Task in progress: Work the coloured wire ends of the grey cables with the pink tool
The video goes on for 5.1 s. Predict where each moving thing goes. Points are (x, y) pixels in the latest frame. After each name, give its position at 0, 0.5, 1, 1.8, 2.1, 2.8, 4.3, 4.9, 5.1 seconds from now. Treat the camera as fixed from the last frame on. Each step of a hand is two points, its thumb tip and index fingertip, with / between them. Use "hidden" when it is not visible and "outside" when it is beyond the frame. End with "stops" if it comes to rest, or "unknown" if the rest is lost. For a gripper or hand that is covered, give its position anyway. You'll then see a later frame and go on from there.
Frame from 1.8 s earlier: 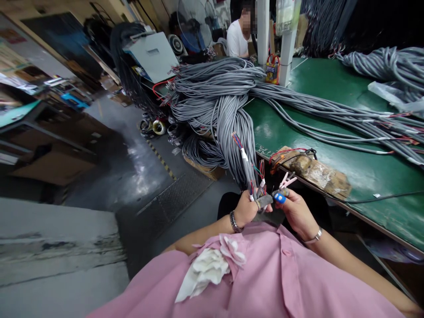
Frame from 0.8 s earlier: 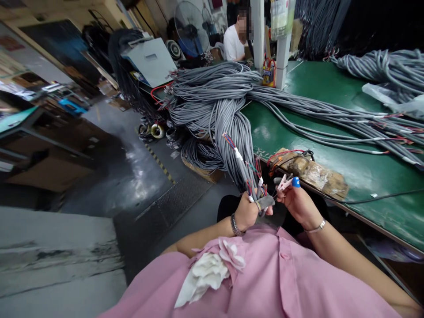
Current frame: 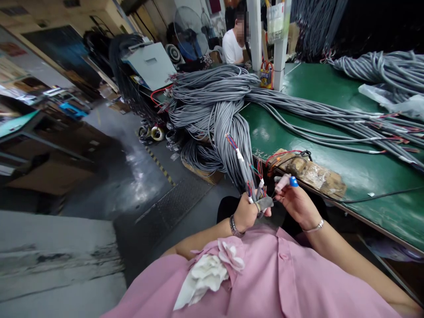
bunch of grey cables with coloured wire ends: (251, 187) (256, 185) (248, 188) (249, 189) (249, 187) (251, 188) (234, 186) (212, 199) (215, 199)
left hand: (272, 198)/(270, 210) (275, 197)/(273, 208) (268, 196)/(268, 207) (271, 198)/(270, 207) (268, 191)/(269, 202) (271, 193)/(271, 205) (245, 201)/(252, 201) (213, 187)/(225, 190) (215, 187)/(228, 186)
right hand: (292, 179)/(282, 183) (289, 178)/(282, 179) (290, 179)/(281, 183) (298, 177)/(281, 181) (290, 179)/(281, 182) (288, 181)/(281, 181) (259, 210)/(257, 208) (252, 214)/(246, 204) (247, 211)/(242, 202)

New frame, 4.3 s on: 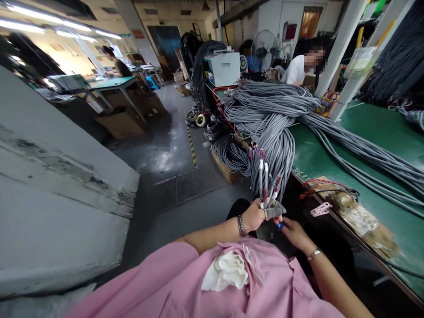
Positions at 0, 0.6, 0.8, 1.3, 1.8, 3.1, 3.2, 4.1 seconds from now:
bunch of grey cables with coloured wire ends: (266, 193) (248, 194) (251, 195) (244, 187) (263, 201) (276, 199) (271, 196) (273, 196)
left hand: (283, 210)/(285, 214) (256, 184)/(266, 191) (260, 185)/(270, 189) (258, 192)/(265, 190) (289, 215)/(291, 213) (295, 218)/(289, 229) (292, 211)/(289, 222) (292, 212)/(289, 221)
right hand: (278, 226)/(276, 224) (278, 227)/(276, 214) (273, 221)/(272, 211) (285, 227)/(280, 213) (286, 226)/(279, 219) (299, 220)/(297, 224) (298, 220)/(297, 223) (298, 220)/(297, 218)

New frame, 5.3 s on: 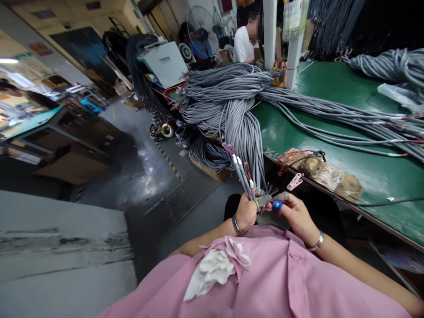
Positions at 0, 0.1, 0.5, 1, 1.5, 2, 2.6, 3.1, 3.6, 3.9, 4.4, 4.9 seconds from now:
bunch of grey cables with coloured wire ends: (248, 187) (249, 187) (257, 192) (255, 191) (254, 190) (256, 189) (254, 189) (254, 186) (265, 178) (268, 179) (267, 182) (264, 182)
left hand: (270, 195)/(269, 203) (270, 196)/(269, 203) (279, 210)/(270, 212) (275, 205)/(271, 211) (275, 202)/(271, 207) (277, 204)/(270, 207) (275, 201)/(270, 206) (274, 201)/(268, 208) (289, 195)/(282, 202) (292, 199)/(282, 202) (291, 202)/(279, 207) (287, 197)/(280, 202)
right hand: (274, 202)/(276, 204) (275, 203)/(275, 204) (276, 204)/(275, 200) (277, 206)/(275, 199) (277, 201)/(276, 200) (283, 195)/(280, 196) (279, 197)/(279, 198) (294, 190)/(290, 195) (306, 179)/(295, 187) (307, 172)/(291, 179) (313, 175)/(294, 183) (305, 180)/(297, 185)

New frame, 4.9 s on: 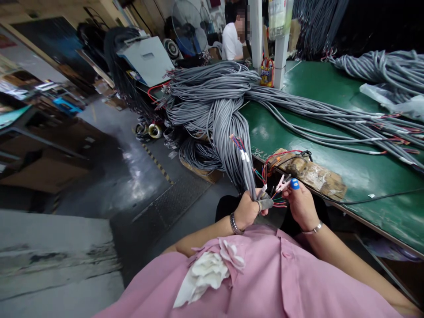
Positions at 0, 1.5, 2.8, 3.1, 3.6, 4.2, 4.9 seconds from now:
bunch of grey cables with coloured wire ends: (252, 185) (252, 192) (252, 188) (251, 187) (250, 189) (251, 187) (258, 195)
left hand: (274, 200)/(267, 205) (276, 209)/(266, 212) (276, 197)/(272, 211) (276, 197)/(271, 210) (275, 200)/(269, 213) (275, 197)/(270, 210) (275, 216)/(271, 219)
right hand: (292, 181)/(284, 186) (272, 200)/(272, 199) (292, 179)/(278, 183) (290, 180)/(280, 183) (291, 179)/(281, 186) (293, 176)/(281, 180) (272, 204)/(273, 206)

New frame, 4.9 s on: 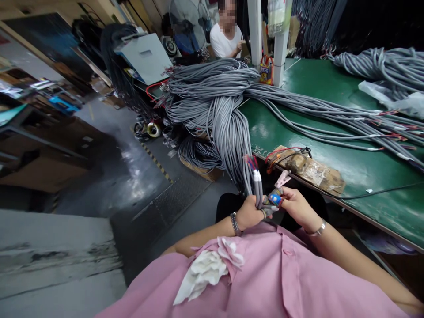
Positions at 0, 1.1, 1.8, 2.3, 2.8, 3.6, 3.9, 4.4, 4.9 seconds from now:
bunch of grey cables with coloured wire ends: (258, 191) (249, 188) (247, 183) (256, 179) (249, 183) (251, 184) (254, 190) (248, 185) (247, 186)
left hand: (275, 211)/(271, 214) (272, 202)/(267, 213) (271, 193)/(270, 205) (279, 190)/(275, 206) (273, 194)/(272, 207) (275, 194)/(271, 208) (275, 206)/(271, 214) (270, 196)/(269, 208) (270, 196)/(269, 209)
right hand: (272, 200)/(273, 201) (269, 197)/(269, 198) (293, 179)/(278, 186) (291, 173)/(279, 176) (288, 176)/(280, 181) (295, 176)/(278, 184) (274, 197)/(274, 197) (276, 198)/(275, 197) (272, 195)/(274, 197)

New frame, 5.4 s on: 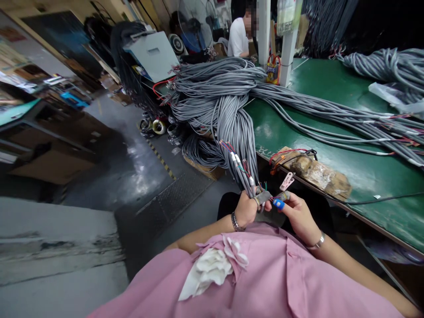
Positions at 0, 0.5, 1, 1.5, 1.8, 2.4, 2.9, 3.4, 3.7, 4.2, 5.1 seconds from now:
bunch of grey cables with coloured wire ends: (247, 184) (252, 186) (252, 187) (254, 187) (252, 187) (252, 188) (249, 185) (257, 179) (262, 175) (263, 178) (261, 180)
left hand: (269, 191)/(271, 203) (274, 199)/(270, 213) (275, 200)/(271, 211) (276, 201)/(272, 212) (274, 198)/(271, 209) (274, 199)/(271, 209) (269, 194)/(269, 206) (276, 197)/(271, 207) (281, 195)/(275, 202) (283, 196)/(275, 207) (284, 193)/(276, 205)
right hand: (276, 203)/(278, 204) (281, 193)/(280, 195) (279, 198)/(276, 197) (278, 195)/(277, 195) (281, 198)/(279, 199) (277, 199)/(276, 200) (277, 204)/(279, 208) (292, 182)/(284, 188) (299, 176)/(281, 181) (304, 176)/(284, 183) (297, 176)/(285, 178)

